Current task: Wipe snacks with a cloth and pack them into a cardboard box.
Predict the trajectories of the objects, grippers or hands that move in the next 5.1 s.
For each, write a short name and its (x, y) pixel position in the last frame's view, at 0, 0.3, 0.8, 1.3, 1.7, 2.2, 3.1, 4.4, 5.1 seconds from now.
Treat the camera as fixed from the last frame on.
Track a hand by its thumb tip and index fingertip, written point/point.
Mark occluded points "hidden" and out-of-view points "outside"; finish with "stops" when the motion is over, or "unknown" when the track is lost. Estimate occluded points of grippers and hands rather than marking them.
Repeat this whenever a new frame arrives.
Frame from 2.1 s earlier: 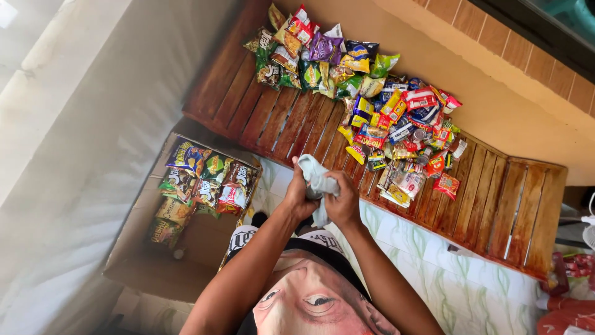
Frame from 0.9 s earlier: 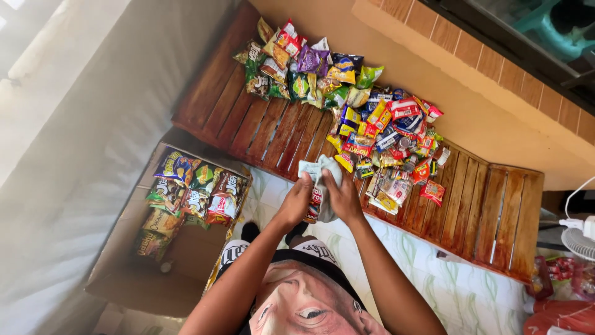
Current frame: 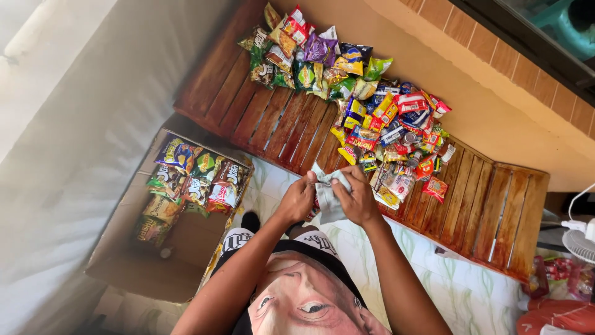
pale blue cloth: (331, 194) (338, 193) (359, 177) (379, 167) (379, 172) (378, 160) (369, 170) (378, 150) (379, 161)
small red-labeled tin can: (315, 198) (322, 194) (342, 182) (351, 187) (358, 191) (360, 184) (330, 156) (359, 182) (353, 182)
left hand: (314, 171)/(321, 183) (323, 168)/(320, 186) (343, 157)/(341, 175) (352, 149)/(352, 171) (358, 149)/(367, 163) (346, 147)/(374, 157) (310, 147)/(327, 156) (352, 156)/(348, 157) (356, 150)/(337, 148)
right hand: (333, 181)/(331, 180) (342, 185)/(338, 181) (364, 172)/(358, 171) (383, 159)/(376, 162) (382, 156)/(376, 157) (381, 159)/(379, 156) (375, 182)/(374, 155) (376, 153)/(376, 151) (375, 161)/(369, 158)

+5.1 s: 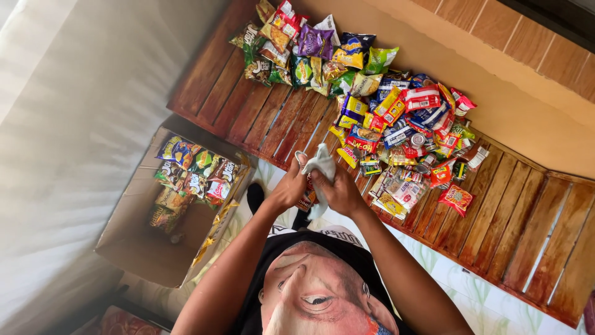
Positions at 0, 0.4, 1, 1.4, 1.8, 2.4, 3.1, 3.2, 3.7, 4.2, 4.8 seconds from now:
pale blue cloth: (321, 170) (324, 150) (326, 149) (294, 176) (320, 162) (316, 166) (330, 169) (315, 173) (316, 173) (324, 172) (327, 173)
small red-labeled tin can: (307, 191) (306, 181) (310, 185) (304, 177) (297, 169) (304, 162) (308, 187) (306, 183) (295, 163) (301, 164) (302, 161)
left hand: (305, 156)/(297, 152) (309, 161)/(300, 159) (299, 156)/(322, 171) (268, 144)/(298, 156) (281, 144)/(306, 148) (296, 153)/(320, 160) (307, 155)/(329, 166) (288, 146)/(317, 155) (279, 155)/(310, 154) (282, 153)/(308, 154) (279, 144)/(312, 148)
right hand: (313, 171)/(312, 167) (315, 156)/(313, 155) (317, 152)/(315, 150) (295, 194)/(293, 170) (318, 167)/(312, 172) (319, 156)/(314, 155) (328, 162)/(324, 163) (311, 175)/(314, 163) (311, 176)/(319, 165) (314, 169)/(323, 160) (326, 168)/(329, 158)

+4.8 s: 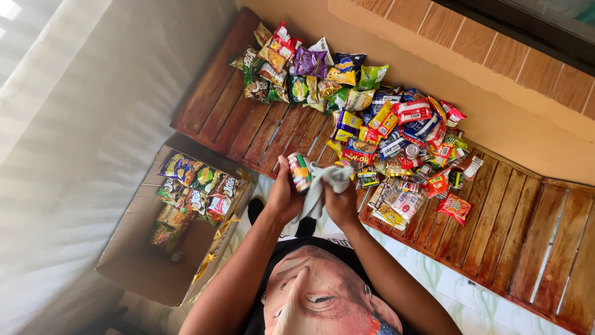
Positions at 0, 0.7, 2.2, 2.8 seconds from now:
pale blue cloth: (324, 184) (318, 181) (327, 169) (327, 169)
small red-labeled tin can: (299, 172) (304, 199) (284, 178) (184, 233)
left hand: (278, 156)/(309, 160) (312, 176)/(309, 162) (291, 180)/(281, 174) (188, 230)/(184, 231)
right hand: (323, 178)/(326, 169) (312, 174)/(315, 165) (289, 187)/(282, 168) (186, 231)/(175, 227)

